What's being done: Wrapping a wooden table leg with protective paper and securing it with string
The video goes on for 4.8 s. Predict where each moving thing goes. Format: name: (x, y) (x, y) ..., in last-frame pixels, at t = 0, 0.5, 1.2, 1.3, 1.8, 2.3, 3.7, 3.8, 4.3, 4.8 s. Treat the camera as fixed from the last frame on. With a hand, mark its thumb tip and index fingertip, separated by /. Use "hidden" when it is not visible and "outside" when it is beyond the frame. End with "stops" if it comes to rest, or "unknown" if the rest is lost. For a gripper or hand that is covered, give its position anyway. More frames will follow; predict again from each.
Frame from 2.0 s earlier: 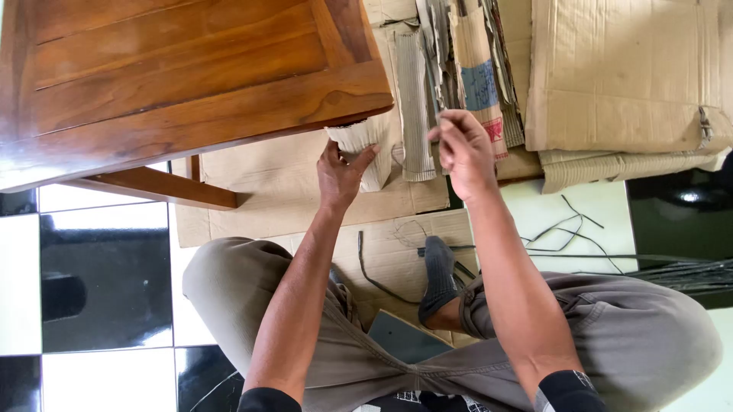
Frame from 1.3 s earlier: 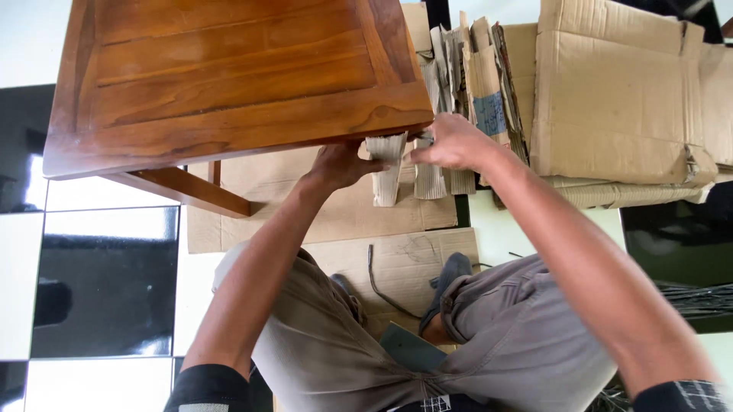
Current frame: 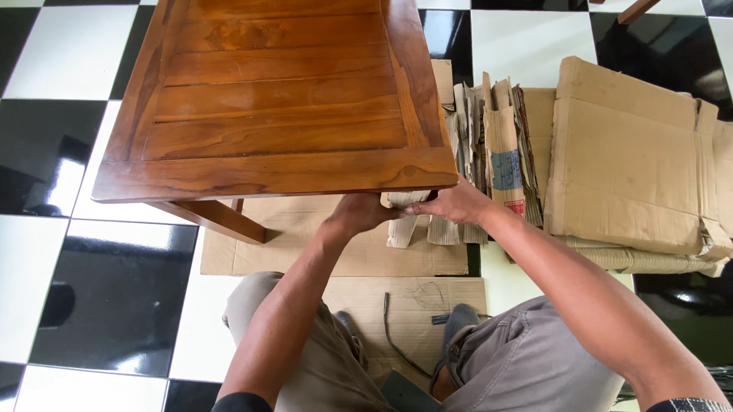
short black string: hidden (396, 202) (387, 203) (386, 203) (396, 207) (397, 209) (406, 220) (406, 221) (410, 220) (404, 217)
left hand: (412, 216)/(393, 189) (389, 206)/(379, 193) (381, 203)/(379, 203) (380, 206)/(378, 206) (394, 225)/(398, 221) (405, 228)/(410, 229) (413, 234)/(417, 237) (412, 235)/(417, 236) (420, 236)/(423, 237) (420, 242)/(425, 241)
right hand: (404, 211)/(403, 181) (395, 210)/(402, 189) (395, 209)/(403, 187) (393, 210)/(404, 185) (399, 210)/(409, 191) (394, 207)/(421, 200) (433, 236)/(423, 231) (437, 243)/(426, 240) (444, 245)/(438, 247) (416, 223)/(410, 222)

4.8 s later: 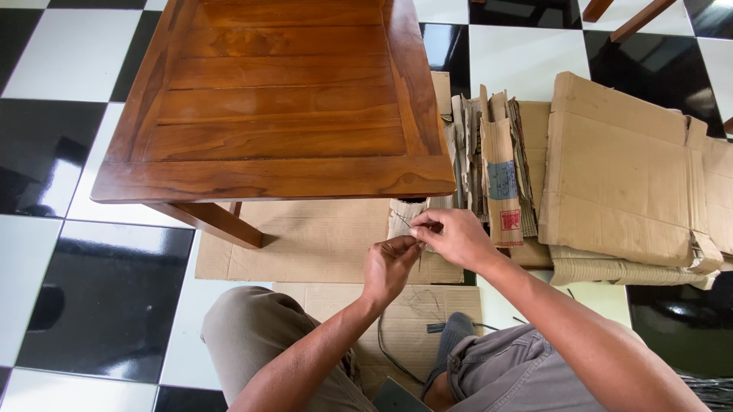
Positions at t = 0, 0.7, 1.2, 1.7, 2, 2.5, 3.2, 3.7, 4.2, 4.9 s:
left hand: (421, 249)/(427, 248) (410, 245)/(415, 239) (408, 242)/(408, 229) (406, 239)/(408, 234) (404, 231)/(405, 231) (397, 223)/(401, 224) (398, 215)/(401, 223) (405, 225)/(405, 220) (400, 229)/(398, 226) (384, 226)/(386, 223)
right hand: (418, 230)/(412, 228) (416, 229)/(414, 228) (420, 227)/(415, 227) (421, 228)/(416, 226) (417, 228)/(413, 229) (416, 224)/(412, 225) (418, 220)/(414, 217) (415, 220)/(408, 224) (419, 227)/(411, 225) (423, 216)/(426, 213)

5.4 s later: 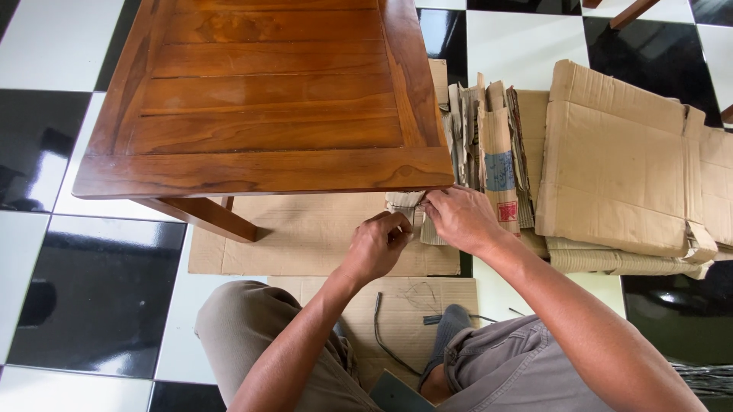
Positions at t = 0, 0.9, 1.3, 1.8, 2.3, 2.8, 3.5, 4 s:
left hand: (405, 238)/(409, 234) (406, 225)/(406, 225) (411, 235)/(410, 236) (404, 219)/(403, 218) (402, 219)/(410, 210) stops
right hand: (428, 206)/(434, 209) (430, 206)/(432, 208) (421, 211)/(412, 211) (412, 222)/(410, 218) (416, 214)/(414, 216) (417, 214)/(415, 217) (416, 211)/(421, 214) (412, 213)/(412, 214)

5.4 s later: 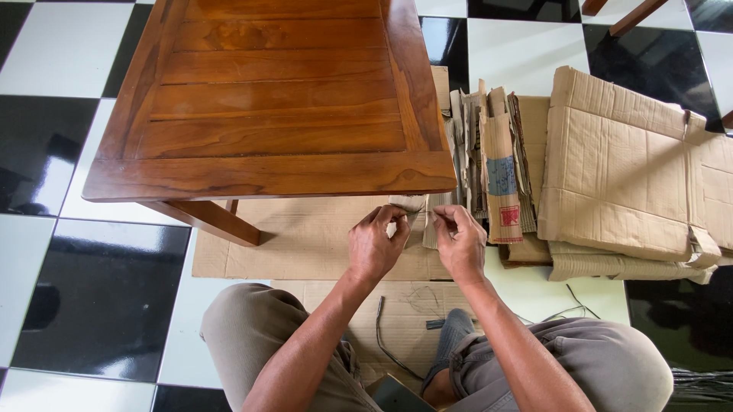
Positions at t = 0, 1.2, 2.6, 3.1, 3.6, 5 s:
corrugated paper wrap: (404, 212) (403, 213) (389, 221) stops
short black string: (416, 211) (393, 212) stops
short black string: hidden hidden (551, 332) (551, 332) (551, 341) (445, 281)
left hand: (401, 219)/(402, 218) (394, 224)/(385, 201) (418, 303)/(414, 296) (432, 325)/(430, 316) (437, 327)/(436, 317) (433, 273)/(433, 275)
right hand: (433, 215)/(434, 212) (401, 226)/(411, 209) (462, 313)/(467, 298) (485, 342)/(497, 327) (491, 340)/(497, 329) (443, 280)/(444, 271)

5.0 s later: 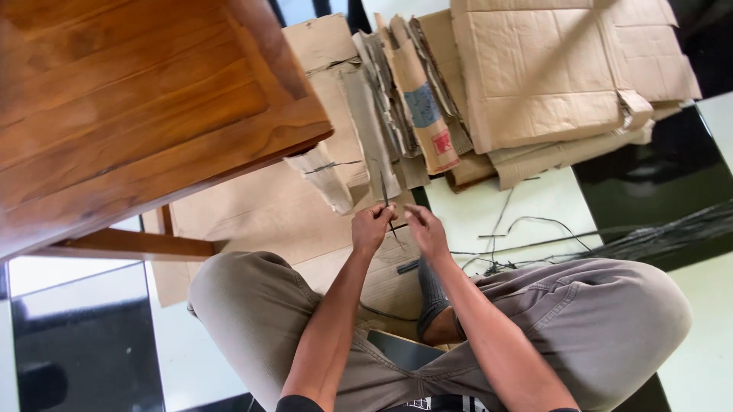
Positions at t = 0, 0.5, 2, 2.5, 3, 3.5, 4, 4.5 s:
short black string: (388, 209) (328, 208) (286, 177) (313, 202) (314, 201) (312, 197) (303, 192) (307, 191)
left hand: (393, 211)/(395, 213) (352, 213)/(356, 218) (304, 190)/(303, 190) (326, 194)/(327, 192) (330, 187)/(333, 194) (339, 192)/(339, 196) (338, 193)/(340, 194) (341, 200)/(342, 196)
right hand: (404, 213)/(403, 205) (340, 204)/(342, 206) (341, 160)/(344, 161) (341, 187)/(341, 193) (336, 200)/(336, 208) (341, 208)/(338, 212) (328, 194)/(330, 188) (329, 190)/(335, 186)

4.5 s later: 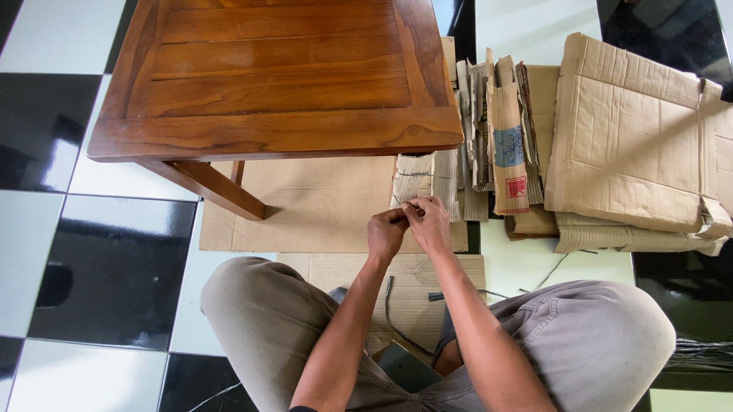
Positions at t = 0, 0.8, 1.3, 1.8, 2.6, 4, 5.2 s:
short black string: (402, 205) (405, 203) (408, 204) (408, 206) (408, 202) (412, 204) (416, 200)
left hand: (410, 220)/(411, 217) (403, 208)/(400, 210) (406, 208)/(404, 211) (407, 208)/(404, 210) (403, 204)/(408, 205) (414, 209)/(411, 210) (419, 203)/(417, 200)
right hand: (402, 207)/(407, 205) (412, 211)/(405, 205) (409, 209)/(410, 213) (412, 215)/(412, 210) (412, 209)/(413, 212) (417, 211)/(414, 204) (427, 196)/(432, 189)

